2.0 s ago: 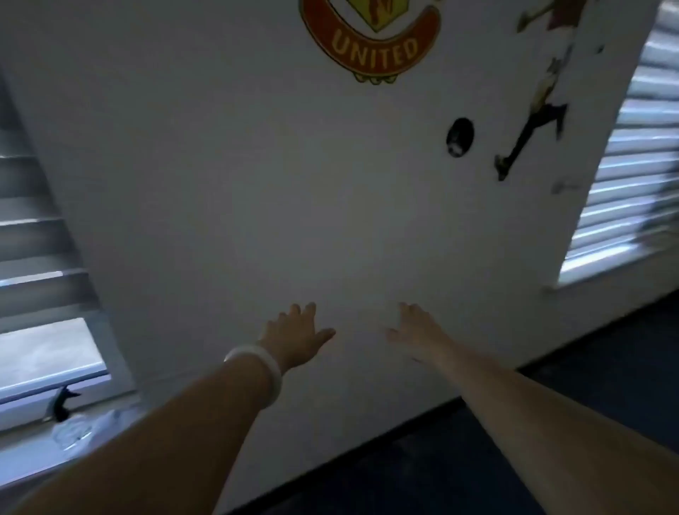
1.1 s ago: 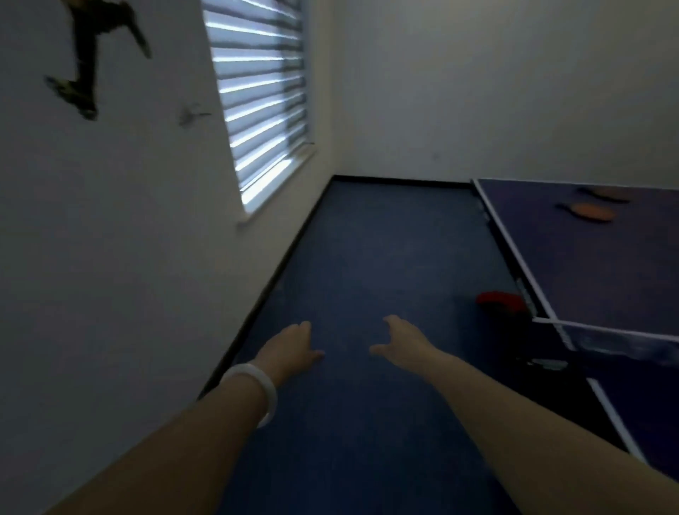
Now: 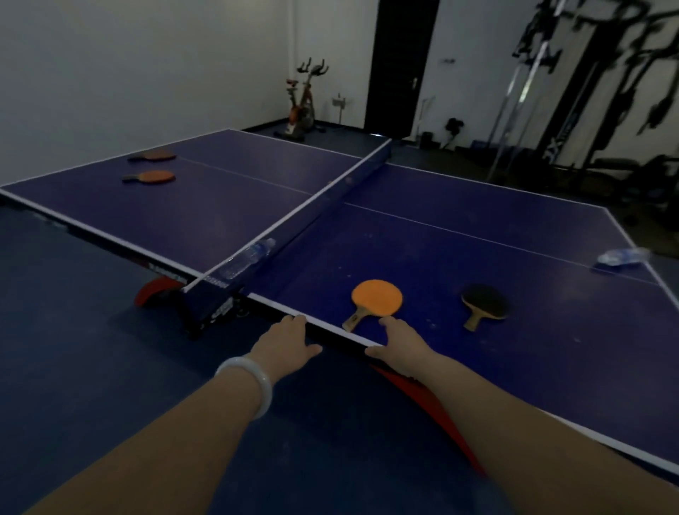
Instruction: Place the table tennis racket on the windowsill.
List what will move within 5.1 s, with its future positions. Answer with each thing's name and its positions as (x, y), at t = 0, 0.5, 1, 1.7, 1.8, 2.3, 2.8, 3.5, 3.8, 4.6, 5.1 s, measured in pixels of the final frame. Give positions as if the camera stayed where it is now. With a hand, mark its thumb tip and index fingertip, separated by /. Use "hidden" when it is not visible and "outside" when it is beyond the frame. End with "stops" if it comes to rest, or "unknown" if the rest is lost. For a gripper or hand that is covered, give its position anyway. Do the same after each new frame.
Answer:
orange table tennis racket: (376, 299) (376, 299) (376, 299) (376, 299) (376, 299) (376, 299) (375, 299) (367, 305) (346, 296) (129, 420) outside
black and orange table tennis racket: (484, 303) (484, 303) (484, 303) (484, 299) (483, 299) (470, 309) (429, 306) (413, 303) (393, 294) (191, 347) outside
left hand: (322, 344)/(305, 322) (406, 331)/(388, 312) (436, 317)/(425, 302) (438, 335)/(428, 301) (438, 335)/(428, 301) (438, 331)/(428, 303) (377, 315)/(357, 302) (364, 321)/(357, 317) (349, 314)/(343, 313) (169, 444)/(158, 454) outside
right hand: (364, 349)/(379, 321) (437, 339)/(450, 325) (452, 320)/(472, 319) (463, 313)/(483, 318) (463, 316)/(482, 318) (462, 330)/(466, 337) (420, 331)/(422, 336) (406, 333)/(409, 336) (394, 326)/(400, 329) (234, 379)/(245, 377) outside

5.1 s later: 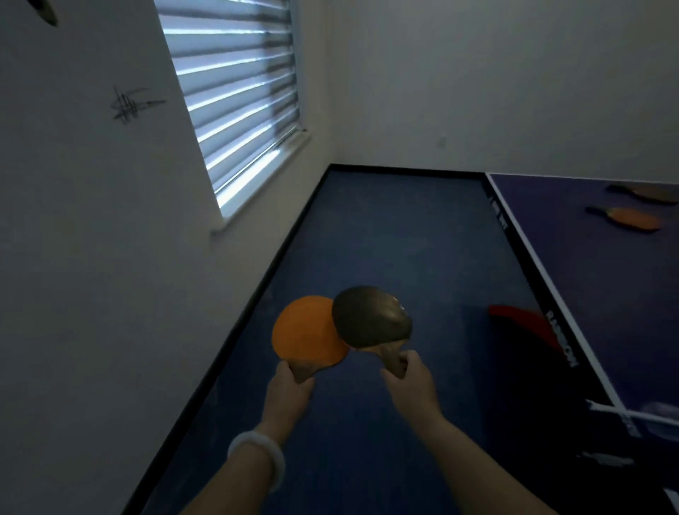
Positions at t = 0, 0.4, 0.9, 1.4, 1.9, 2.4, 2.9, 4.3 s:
orange table tennis racket: (309, 334) (323, 265) (316, 213) (296, 177) (283, 164) (253, 173) (235, 189) (227, 195)
black and orange table tennis racket: (372, 321) (361, 261) (338, 211) (323, 176) (298, 168) (271, 172) (250, 186) (233, 203)
left hand: (317, 376)/(306, 370) (333, 295)/(325, 295) (324, 235)/(317, 237) (303, 195)/(298, 191) (292, 178)/(283, 175) (264, 185)/(255, 185) (248, 197)/(240, 202) (248, 206)/(240, 206)
right hand: (383, 371)/(390, 371) (375, 288)/(381, 285) (357, 223)/(357, 226) (333, 180)/(333, 187) (312, 166)/(314, 171) (284, 168)/(287, 172) (264, 181)/(266, 183) (246, 197)/(247, 200)

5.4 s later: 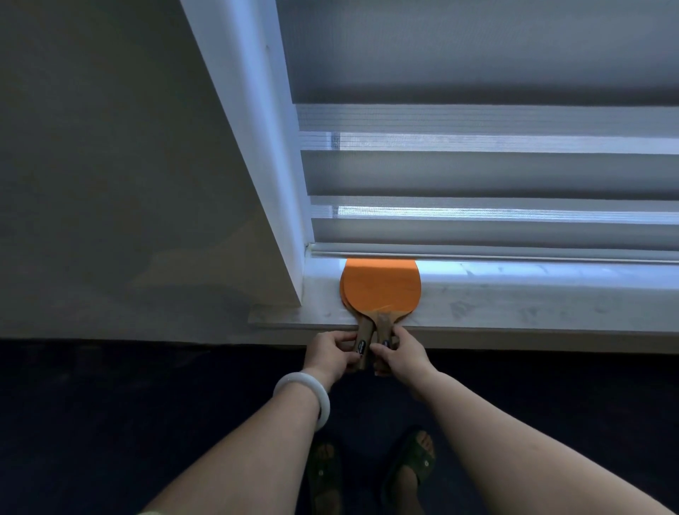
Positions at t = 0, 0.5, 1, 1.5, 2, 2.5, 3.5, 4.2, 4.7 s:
left hand: (358, 358)/(361, 337) (357, 356)/(360, 336) (413, 399)/(424, 393) outside unknown
right hand: (370, 344)/(375, 332) (372, 342)/(380, 335) (521, 376)/(514, 382) outside unknown

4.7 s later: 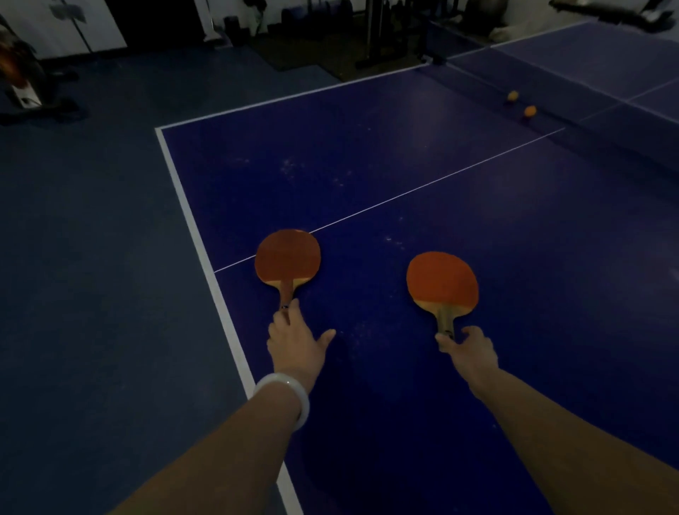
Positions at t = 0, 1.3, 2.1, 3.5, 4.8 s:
dark red table tennis racket: (287, 259) (331, 301) outside hidden hidden
red table tennis racket with pale handle: (442, 285) (448, 344) outside hidden hidden
left hand: (332, 326)/(290, 299) (327, 351)/(318, 354) outside unknown
right hand: (435, 333)/(463, 331) (428, 390)/(431, 401) outside unknown

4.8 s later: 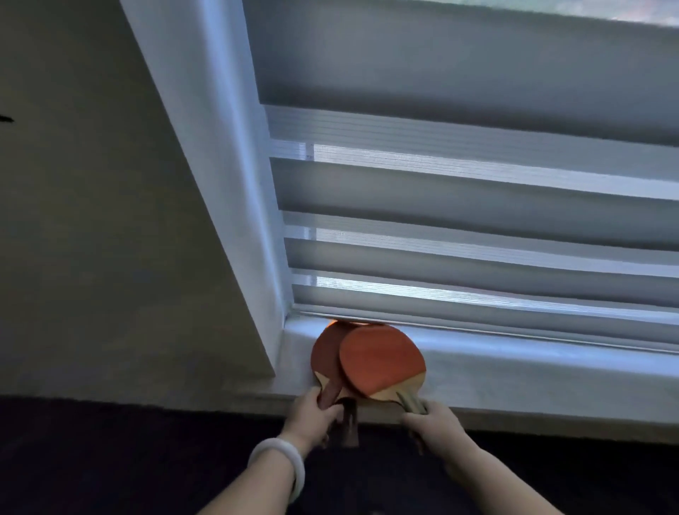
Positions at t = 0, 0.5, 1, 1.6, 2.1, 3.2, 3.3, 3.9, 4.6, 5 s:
dark red table tennis racket: (330, 358) (323, 361) (319, 365) (321, 370) (323, 378) (318, 402) (318, 402) (318, 414) hidden hidden
red table tennis racket with pale handle: (382, 362) (368, 356) (360, 358) (356, 357) (355, 358) (348, 357) (347, 358) (346, 353) hidden hidden
left hand: (340, 408)/(332, 405) (328, 421)/(325, 401) (327, 426)/(323, 399) (329, 439)/(325, 402) (328, 443)/(325, 407) (306, 443)/(307, 408) (305, 441)/(307, 407) (278, 418)/(274, 393) outside unknown
right hand: (406, 424)/(405, 423) (377, 412)/(383, 408) (363, 415)/(371, 413) (351, 416)/(361, 416) (351, 412)/(362, 416) (333, 418)/(342, 411) (335, 418)/(341, 417) (332, 385)/(335, 387) outside unknown

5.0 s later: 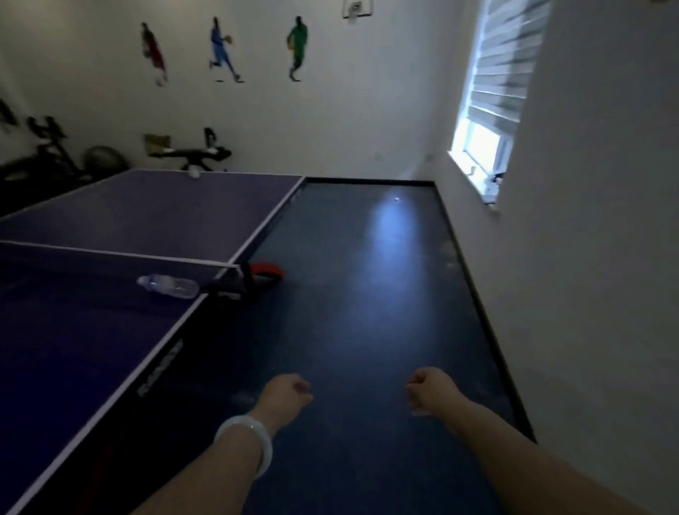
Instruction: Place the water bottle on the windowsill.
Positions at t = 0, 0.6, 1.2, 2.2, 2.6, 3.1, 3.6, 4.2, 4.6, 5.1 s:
clear water bottle with blue label: (170, 286) (170, 286) (170, 286) (160, 292) (167, 289) (218, 277) (336, 319) outside hidden hidden
left hand: (307, 398)/(305, 393) (171, 350)/(167, 349) (105, 325)/(102, 325) (139, 321)/(88, 329) (139, 321)/(87, 327) (148, 318)/(124, 314) (270, 325)/(272, 320) outside outside outside
right hand: (413, 394)/(408, 399) (257, 308)/(252, 309) (177, 292)/(172, 293) (156, 298)/(163, 279) (159, 294)/(166, 280) (202, 281)/(214, 264) (315, 316)/(339, 303) outside unknown

